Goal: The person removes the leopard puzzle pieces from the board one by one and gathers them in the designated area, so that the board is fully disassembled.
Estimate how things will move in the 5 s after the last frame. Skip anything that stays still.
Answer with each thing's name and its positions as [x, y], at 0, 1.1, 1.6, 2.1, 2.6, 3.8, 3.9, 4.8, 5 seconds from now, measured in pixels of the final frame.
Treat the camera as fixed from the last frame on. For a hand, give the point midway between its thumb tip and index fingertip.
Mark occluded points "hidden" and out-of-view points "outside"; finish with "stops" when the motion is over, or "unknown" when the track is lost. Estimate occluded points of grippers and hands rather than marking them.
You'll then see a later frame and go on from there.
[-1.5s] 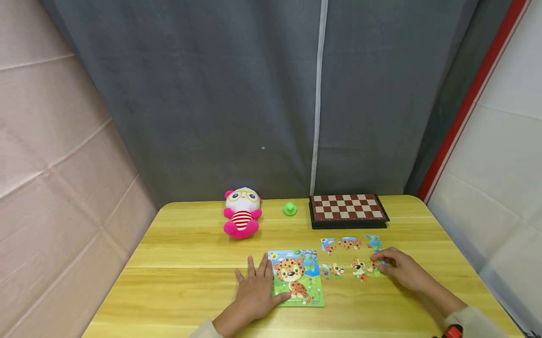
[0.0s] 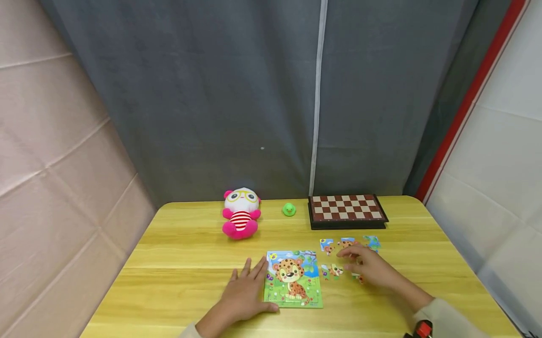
green grass corner puzzle piece: [276, 295] [276, 295] [276, 295] [276, 295] [276, 295] [277, 293] [277, 293] [282, 290] [286, 289]
right hand: [341, 263] [296, 279] [283, 289] [280, 294] [279, 295] [278, 288] [278, 287] [283, 281] [286, 280]

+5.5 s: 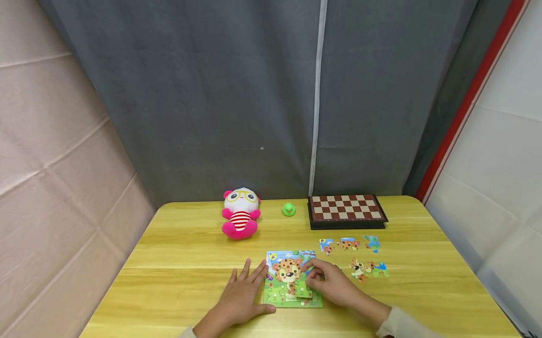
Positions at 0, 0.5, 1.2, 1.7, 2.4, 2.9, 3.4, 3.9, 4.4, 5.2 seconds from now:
green grass corner puzzle piece: [303, 290] [319, 294] [332, 298] [334, 299] [335, 300] stops
right hand: [303, 280] [319, 282] [331, 289] [333, 292] [333, 291] [329, 289] [320, 288] [306, 284] [292, 287] [290, 293]

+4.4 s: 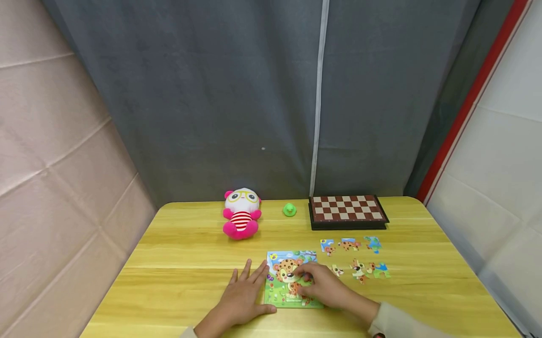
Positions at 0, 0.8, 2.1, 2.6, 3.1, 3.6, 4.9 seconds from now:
leopard body puzzle piece: [294, 294] [294, 294] [295, 292] [295, 292] [299, 291] [312, 292] [358, 296]
right hand: [293, 287] [291, 293] [289, 291] [291, 286] [295, 286] [309, 286] [356, 291]

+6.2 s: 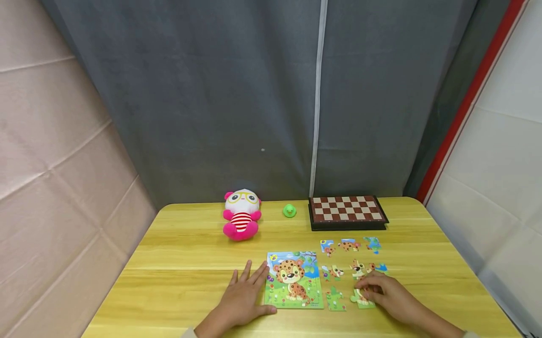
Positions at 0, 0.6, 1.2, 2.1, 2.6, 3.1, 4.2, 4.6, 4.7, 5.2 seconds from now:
right hand: [360, 295] [359, 295] [349, 289] [319, 277] [304, 282] [300, 292] [300, 298] [300, 296] [300, 296] [308, 290]

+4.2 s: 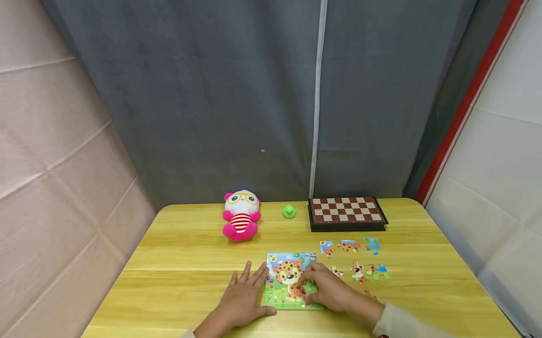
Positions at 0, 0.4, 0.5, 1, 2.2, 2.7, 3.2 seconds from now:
green corner puzzle piece with leopard tail: [311, 293] [311, 291] [311, 291] [316, 290] [366, 291] [384, 295] hidden
right hand: [300, 299] [299, 298] [300, 297] [308, 291] [361, 286] [380, 290] unknown

